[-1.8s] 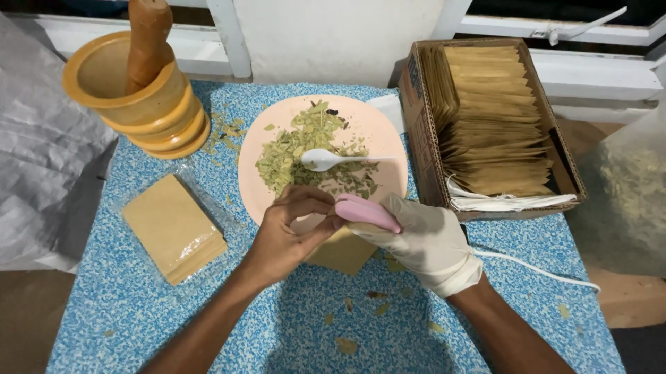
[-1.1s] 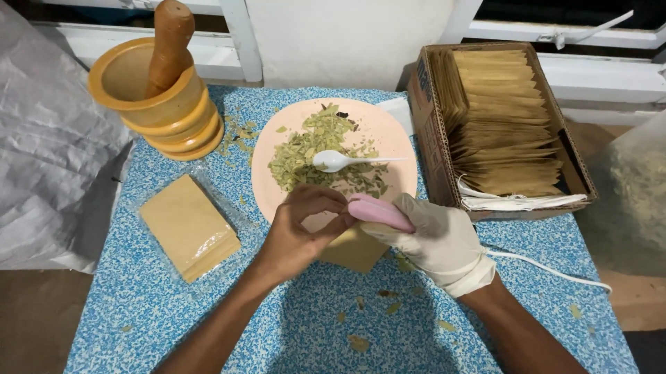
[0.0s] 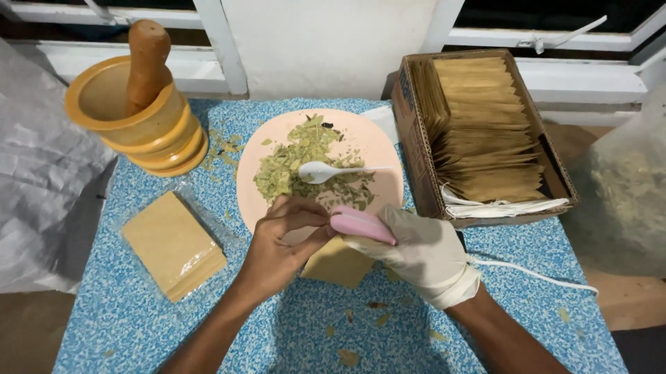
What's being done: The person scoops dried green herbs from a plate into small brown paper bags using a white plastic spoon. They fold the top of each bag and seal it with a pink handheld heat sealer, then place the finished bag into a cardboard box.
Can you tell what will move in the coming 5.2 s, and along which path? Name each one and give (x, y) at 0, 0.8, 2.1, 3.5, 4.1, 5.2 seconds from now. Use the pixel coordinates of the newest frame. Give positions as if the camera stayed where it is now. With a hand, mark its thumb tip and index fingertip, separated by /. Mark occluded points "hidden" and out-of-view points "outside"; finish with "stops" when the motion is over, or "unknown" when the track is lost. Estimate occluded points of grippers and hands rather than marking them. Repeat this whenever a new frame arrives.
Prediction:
small brown paper bag: (339, 259) (341, 257) (339, 255) (339, 239) stops
left hand: (334, 226)/(332, 225) (333, 226)/(332, 224) (333, 231)/(334, 223) (350, 245)/(341, 240) (346, 242)/(344, 236) (329, 221)/(327, 218)

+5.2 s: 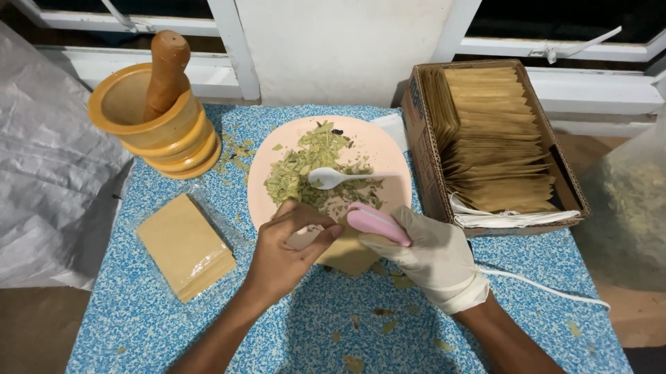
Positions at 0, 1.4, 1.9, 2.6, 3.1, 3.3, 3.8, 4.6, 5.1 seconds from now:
pink handheld heat sealer: (391, 229) (413, 210) stops
small brown paper bag: (349, 247) (363, 234) (363, 230) (365, 222) stops
left hand: (336, 229)/(334, 226) (337, 228)/(331, 229) (328, 225)/(331, 231) (329, 224)/(330, 223) (321, 221)/(325, 218) (320, 219)/(324, 217) (320, 220)/(325, 219) (322, 221)/(328, 220) (347, 208)/(347, 210)
right hand: (363, 238)/(392, 241) (390, 214)/(413, 221) stops

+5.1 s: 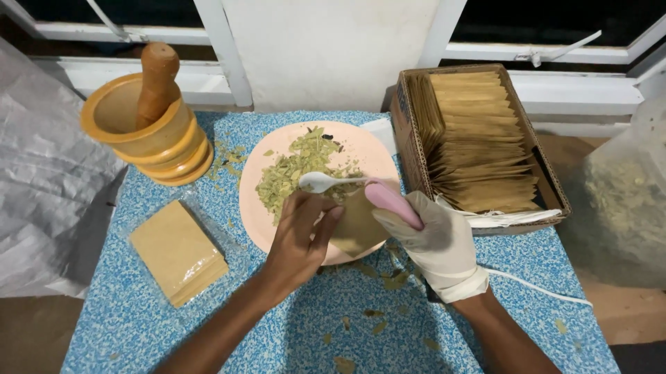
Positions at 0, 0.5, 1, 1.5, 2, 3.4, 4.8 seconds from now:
small brown paper bag: (355, 223) (350, 235) stops
left hand: (336, 210)/(337, 212) (327, 221)/(327, 231) (330, 227)/(325, 230) (331, 228)/(333, 227) (330, 224)/(328, 232) stops
right hand: (376, 212)/(400, 221) (364, 220)/(392, 228) (371, 218)/(374, 211) (373, 221)/(381, 212) (364, 221)/(388, 226) (361, 224)/(384, 229) (364, 221)/(387, 224)

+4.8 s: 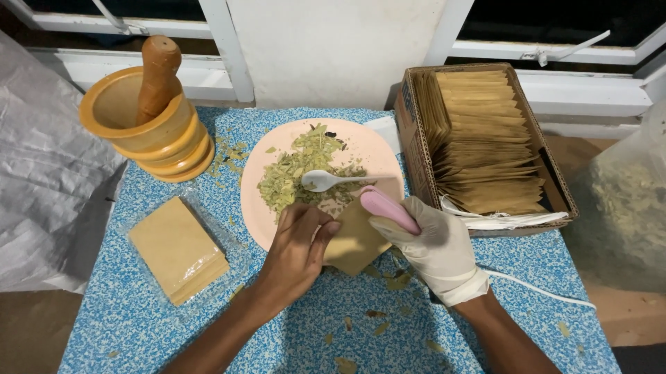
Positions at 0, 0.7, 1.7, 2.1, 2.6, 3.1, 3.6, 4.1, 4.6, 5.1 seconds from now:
pink handheld heat sealer: (401, 215) (401, 215) (401, 215) (387, 227) stops
small brown paper bag: (355, 238) (355, 238) (355, 237) (349, 247) stops
right hand: (368, 222)/(391, 226) (367, 221)/(391, 227) (369, 222)/(392, 227) (360, 236)/(386, 244) (360, 239)/(387, 245) (354, 238)/(383, 243) (358, 238)/(385, 243) (361, 240)/(385, 241) (361, 238)/(385, 240) (361, 236)/(389, 244)

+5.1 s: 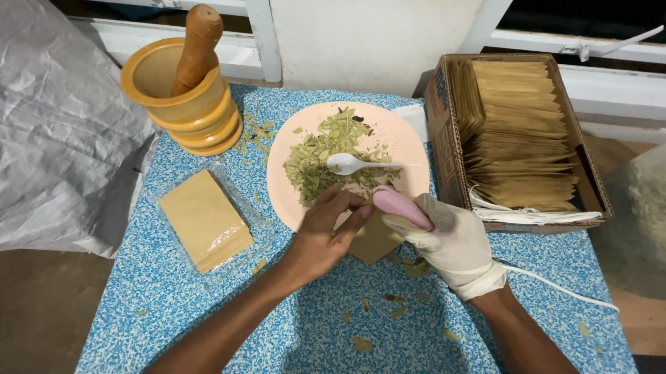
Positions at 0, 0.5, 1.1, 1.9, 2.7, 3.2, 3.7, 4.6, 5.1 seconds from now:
pink handheld heat sealer: (413, 213) (412, 213) (420, 207) (431, 200) (430, 201) (414, 211) stops
small brown paper bag: (373, 234) (372, 235) (375, 229) (381, 215) (381, 217) (372, 233) (372, 240) stops
left hand: (367, 213)/(366, 215) (367, 214)/(365, 216) (366, 211)/(362, 215) (358, 204)/(352, 210) (360, 206)/(356, 208) (364, 210)/(363, 213) stops
right hand: (387, 222)/(414, 231) (383, 225)/(414, 234) (393, 217)/(419, 227) (408, 203)/(431, 216) (403, 206)/(427, 215) (388, 220)/(411, 228) (384, 223)/(410, 232) (386, 227)/(413, 233) (389, 223)/(416, 235)

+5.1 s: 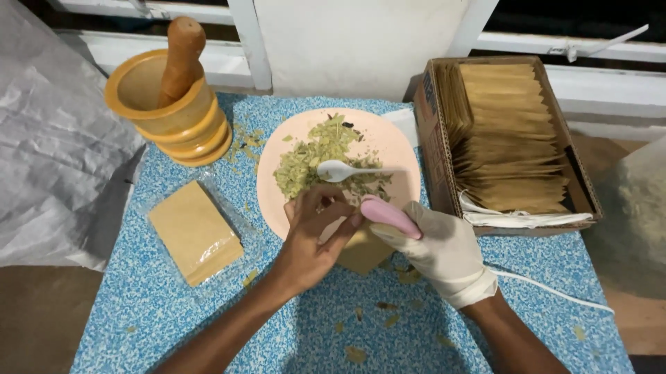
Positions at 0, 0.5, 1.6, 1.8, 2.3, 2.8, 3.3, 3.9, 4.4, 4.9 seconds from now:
pink handheld heat sealer: (402, 221) (401, 220) (401, 218) (410, 222) (496, 281) (543, 291) (541, 292) (580, 312) stops
small brown paper bag: (363, 246) (364, 244) (362, 248) (361, 249) (366, 235) (367, 235) (367, 236) (367, 235) (397, 220) (430, 195)
left hand: (358, 217)/(353, 220) (356, 219)/(352, 220) (354, 212)/(352, 221) (352, 213)/(348, 222) (351, 214)/(350, 214) (353, 215)/(352, 215) (353, 215)/(353, 214) (356, 219)/(356, 219) (368, 215)/(372, 213) (404, 198)/(403, 193)
right hand: (379, 229)/(407, 240) (378, 229)/(403, 237) (377, 227)/(398, 227) (384, 231)/(403, 226) (455, 290)/(461, 235) (517, 288)/(537, 273) (503, 300)/(528, 250) (378, 242)/(380, 171) (413, 218)/(415, 176) (483, 191)/(498, 125)

